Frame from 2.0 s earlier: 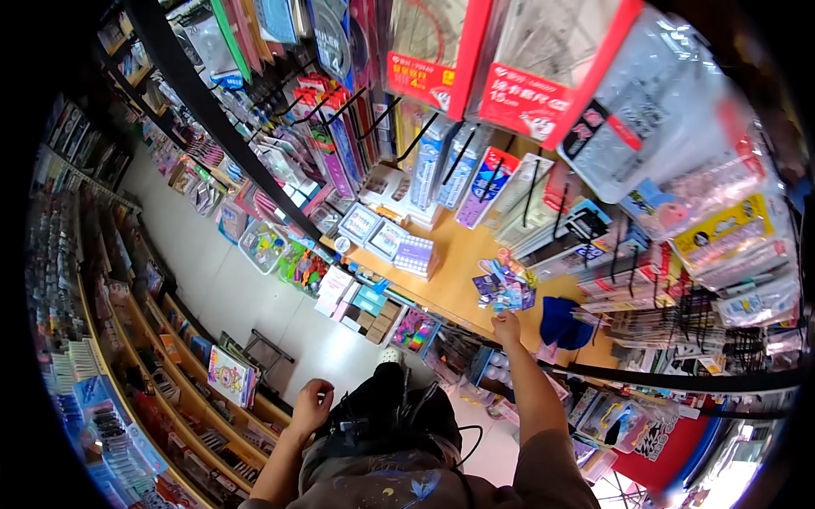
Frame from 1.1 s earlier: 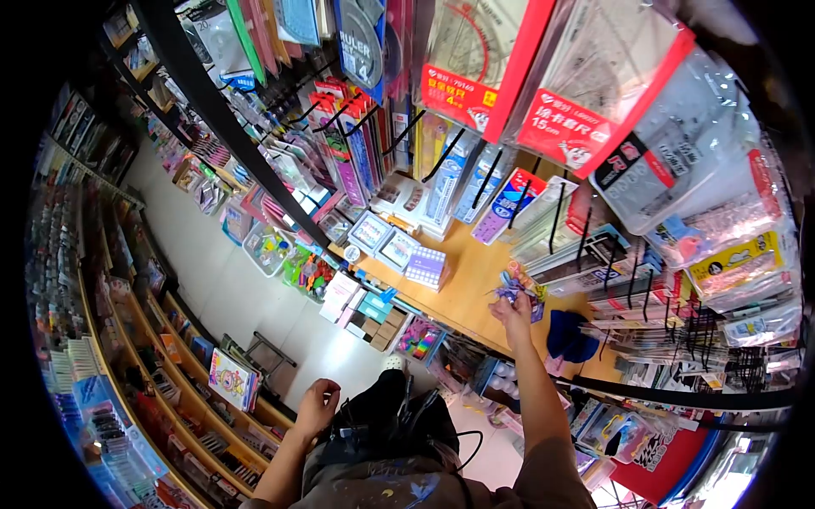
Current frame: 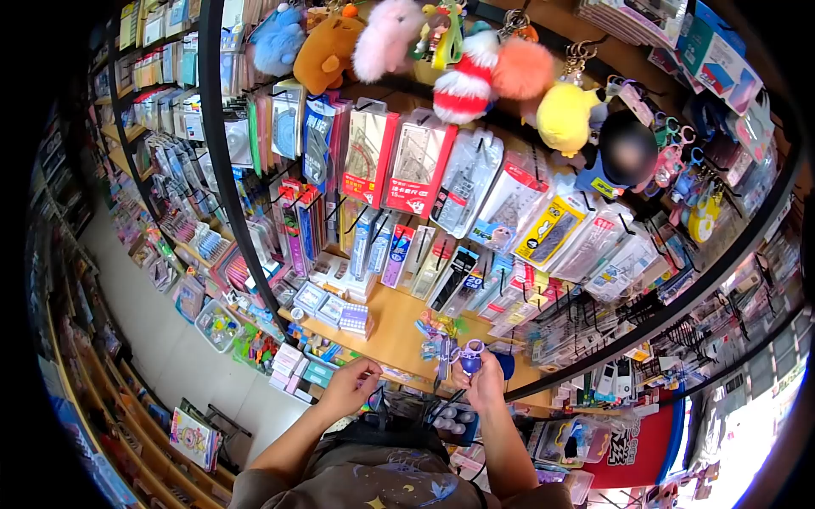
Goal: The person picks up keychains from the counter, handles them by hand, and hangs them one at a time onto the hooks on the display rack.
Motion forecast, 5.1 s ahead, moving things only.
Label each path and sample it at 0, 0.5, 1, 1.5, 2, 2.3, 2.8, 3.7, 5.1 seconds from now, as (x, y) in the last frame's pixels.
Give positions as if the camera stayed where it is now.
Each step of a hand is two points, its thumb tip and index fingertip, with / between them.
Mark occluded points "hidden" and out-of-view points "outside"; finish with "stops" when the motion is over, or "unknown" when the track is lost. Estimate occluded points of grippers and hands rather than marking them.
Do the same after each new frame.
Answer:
purple keychain with card tag: (467, 358) (483, 370) (470, 371) (439, 386) (395, 323) (395, 333) stops
light blue and white character keychain: (433, 347) (433, 347) (433, 347) (433, 347) (433, 347) (433, 347) (427, 339) (425, 329) (440, 357)
left hand: (375, 378)/(377, 375) (396, 380)/(400, 378) (399, 376)/(402, 374) (358, 378)/(360, 376) (314, 388)/(316, 388) (308, 393)/(310, 392) (290, 463)/(289, 465) (296, 447)/(298, 449) (429, 374)/(421, 348)
right hand: (480, 348)/(465, 352) (503, 354)/(487, 357) (493, 351)/(479, 361) (438, 373)/(443, 370) (395, 329)/(398, 325) (397, 345)/(406, 340) (434, 335)/(438, 331) (438, 328)/(439, 327) (470, 352)/(463, 352)

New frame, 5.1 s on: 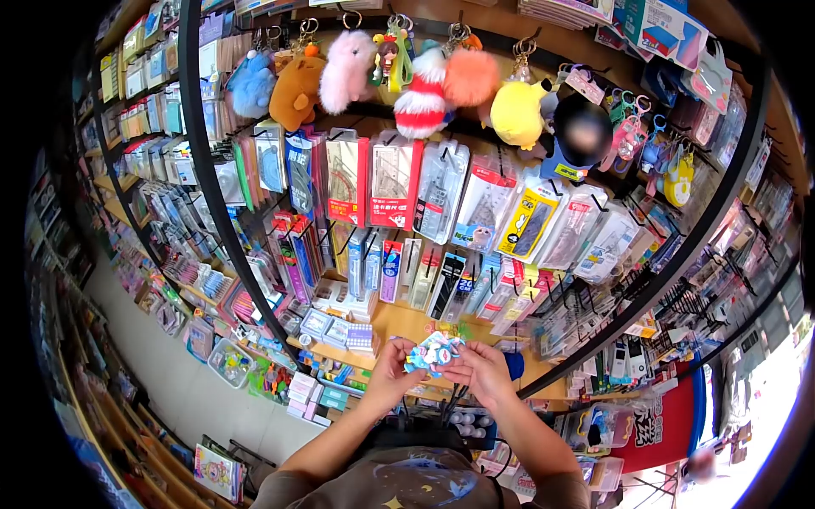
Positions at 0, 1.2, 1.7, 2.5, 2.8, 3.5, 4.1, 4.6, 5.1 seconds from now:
light blue and white character keychain: (434, 354) (443, 368) (440, 365) (453, 369) (451, 368) (448, 369) (452, 366) (457, 359) (459, 358)
left hand: (427, 372)/(416, 348) (424, 380)/(418, 359) (424, 393)/(422, 381) (444, 389)/(433, 363) (442, 388)/(429, 361) (438, 387)/(426, 361) (419, 364)/(426, 359) (434, 378)/(428, 362) (436, 378)/(428, 364)
right hand: (463, 347)/(458, 348) (469, 359)/(469, 356) (463, 361)/(465, 354) (474, 354)/(472, 352) (473, 350)/(469, 348) (472, 351)/(467, 350) (477, 345)/(469, 342) (486, 341)/(480, 339) (488, 339)/(482, 338)

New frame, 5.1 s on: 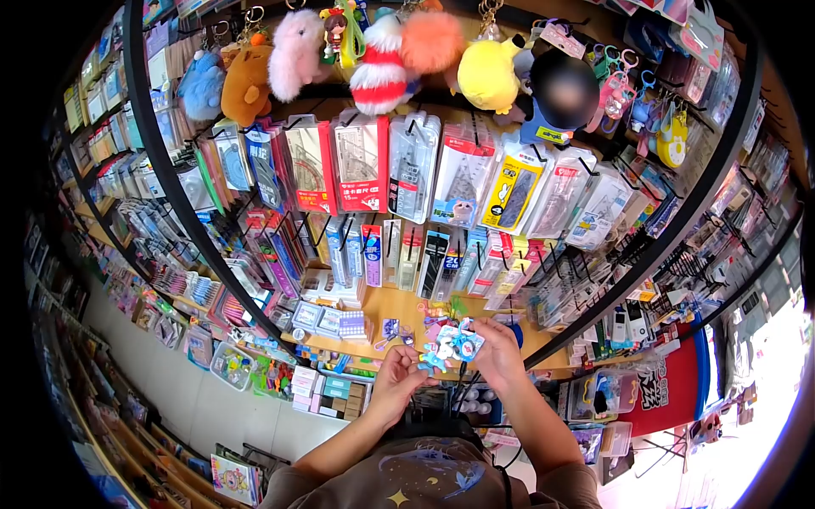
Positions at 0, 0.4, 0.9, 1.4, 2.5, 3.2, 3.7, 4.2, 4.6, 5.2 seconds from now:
light blue and white character keychain: (450, 346) (452, 345) (454, 346) (447, 344) (460, 361) (407, 364) (421, 351) (437, 336) (555, 283) (681, 127)
bunch of blue keychains with straps: (642, 112) (642, 112) (642, 112) (642, 112) (642, 112) (634, 100) (623, 96) (673, 129) (701, 151) (709, 324)
left hand: (427, 370)/(416, 356) (427, 370)/(418, 355) (428, 369)/(418, 355) (427, 371)/(416, 350) (458, 364)/(458, 355) (407, 374)/(403, 367) (399, 379)/(395, 371) (439, 340)/(434, 333) (571, 265)/(571, 256) (690, 108)/(682, 100)
right hand: (478, 324)/(472, 323) (480, 323)/(475, 324) (481, 325)/(477, 324) (461, 346)/(466, 342) (509, 309)/(505, 296) (635, 71)/(638, 69) (624, 69)/(624, 67) (685, 91)/(681, 94) (716, 115)/(711, 115) (740, 296)/(736, 294)

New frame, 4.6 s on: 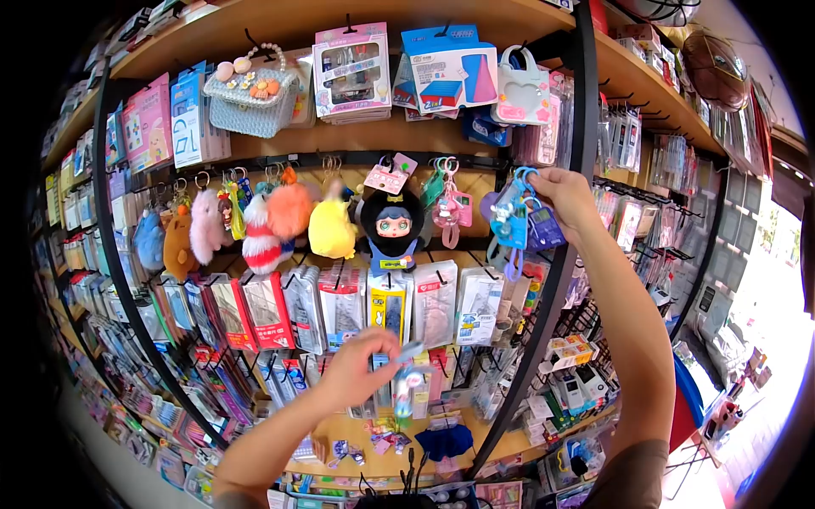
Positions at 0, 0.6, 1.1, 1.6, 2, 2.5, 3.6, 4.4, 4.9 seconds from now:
light blue and white character keychain: (407, 384) (507, 207) (492, 187) (477, 190) (465, 184) (471, 186) (471, 186) (471, 186) hidden
bunch of blue keychains with straps: (522, 221) (588, 373) (596, 398) (597, 418) (602, 433) (591, 396) (508, 206) (509, 208) (484, 204)
left hand: (396, 369)/(393, 362) (505, 185)/(497, 181) (490, 157)/(482, 157) (477, 166)/(472, 163) (462, 158)/(458, 151) (480, 156)/(471, 147) (290, 486)/(290, 484) (299, 485)/(299, 483) (294, 498)/(295, 497)
right hand: (530, 176)/(527, 179) (611, 333)/(607, 333) (620, 369)/(614, 368) (623, 391)/(619, 387) (627, 404)/(625, 403) (616, 371)/(613, 369) (509, 162)/(508, 165) (506, 167)/(513, 171) (486, 168)/(494, 171)

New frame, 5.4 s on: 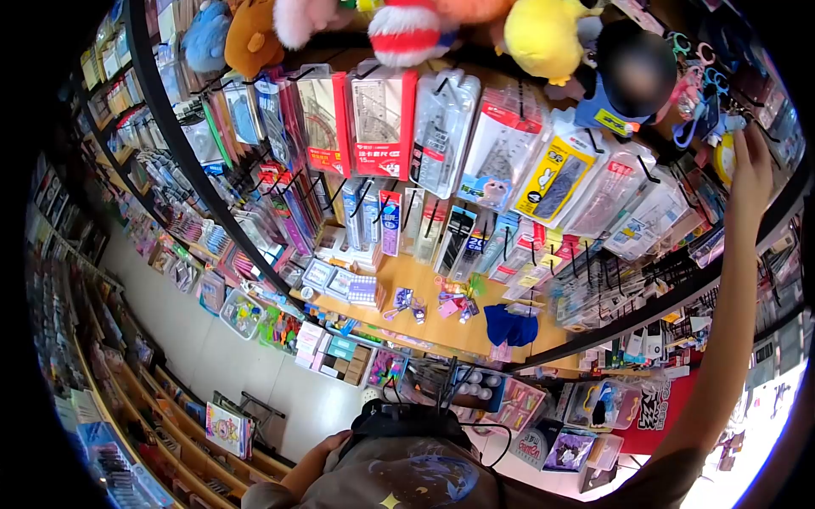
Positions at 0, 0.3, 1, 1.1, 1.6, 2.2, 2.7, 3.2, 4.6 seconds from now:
periwinkle blue figure keychain: (469, 308) (469, 308) (469, 308) (469, 308) (469, 311) (462, 313) (420, 319) (389, 336) (383, 334)
left hand: (361, 441)/(360, 440) (356, 444)/(356, 444) (299, 455)/(299, 457) (295, 457)/(295, 460) (305, 455)/(306, 458) (323, 412)/(321, 414) (380, 338)/(384, 333) (371, 348)/(374, 321) (381, 330)/(391, 319)
right hand: (740, 128)/(747, 124) (535, 308)/(538, 297) (427, 301)/(431, 300) (432, 298)/(435, 297) (460, 316)/(472, 310) (465, 322)/(459, 318) (421, 332)/(419, 320) (407, 328)/(393, 323) (384, 345)/(383, 320)

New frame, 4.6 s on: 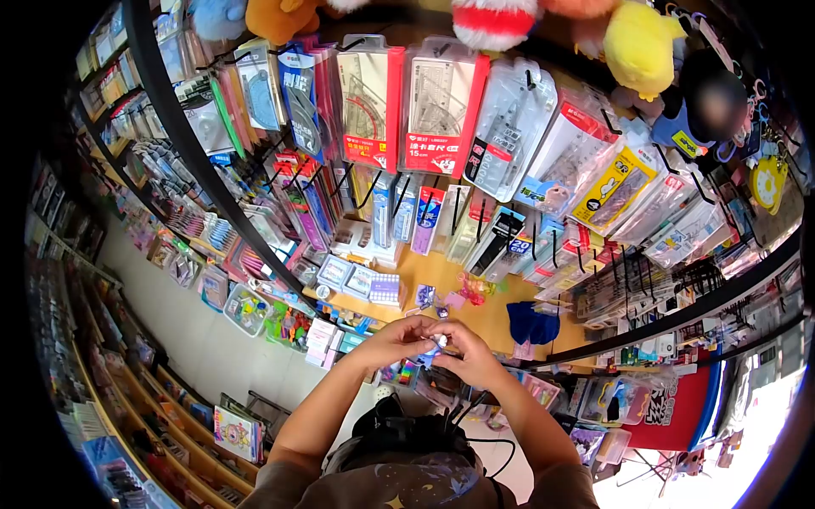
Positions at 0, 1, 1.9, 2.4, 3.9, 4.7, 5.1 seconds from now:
periwinkle blue figure keychain: (432, 349) (386, 358) (389, 375) (394, 372) (439, 345) (443, 383) (439, 395)
dark blue cloth: (532, 323) (533, 322) (532, 326) (539, 319) (534, 370) (485, 383) (468, 384)
left hand: (431, 346)/(440, 332) (372, 349)/(377, 345) (375, 369)/(378, 364) (380, 365)/(385, 359) (422, 341)/(433, 325) (459, 390)/(446, 364) (458, 395)/(448, 369)
right hand: (434, 361)/(433, 334) (521, 334)/(523, 333) (531, 342)/(531, 346) (553, 332)/(556, 332) (552, 356)/(566, 329) (470, 387)/(479, 367) (449, 373)/(458, 366)

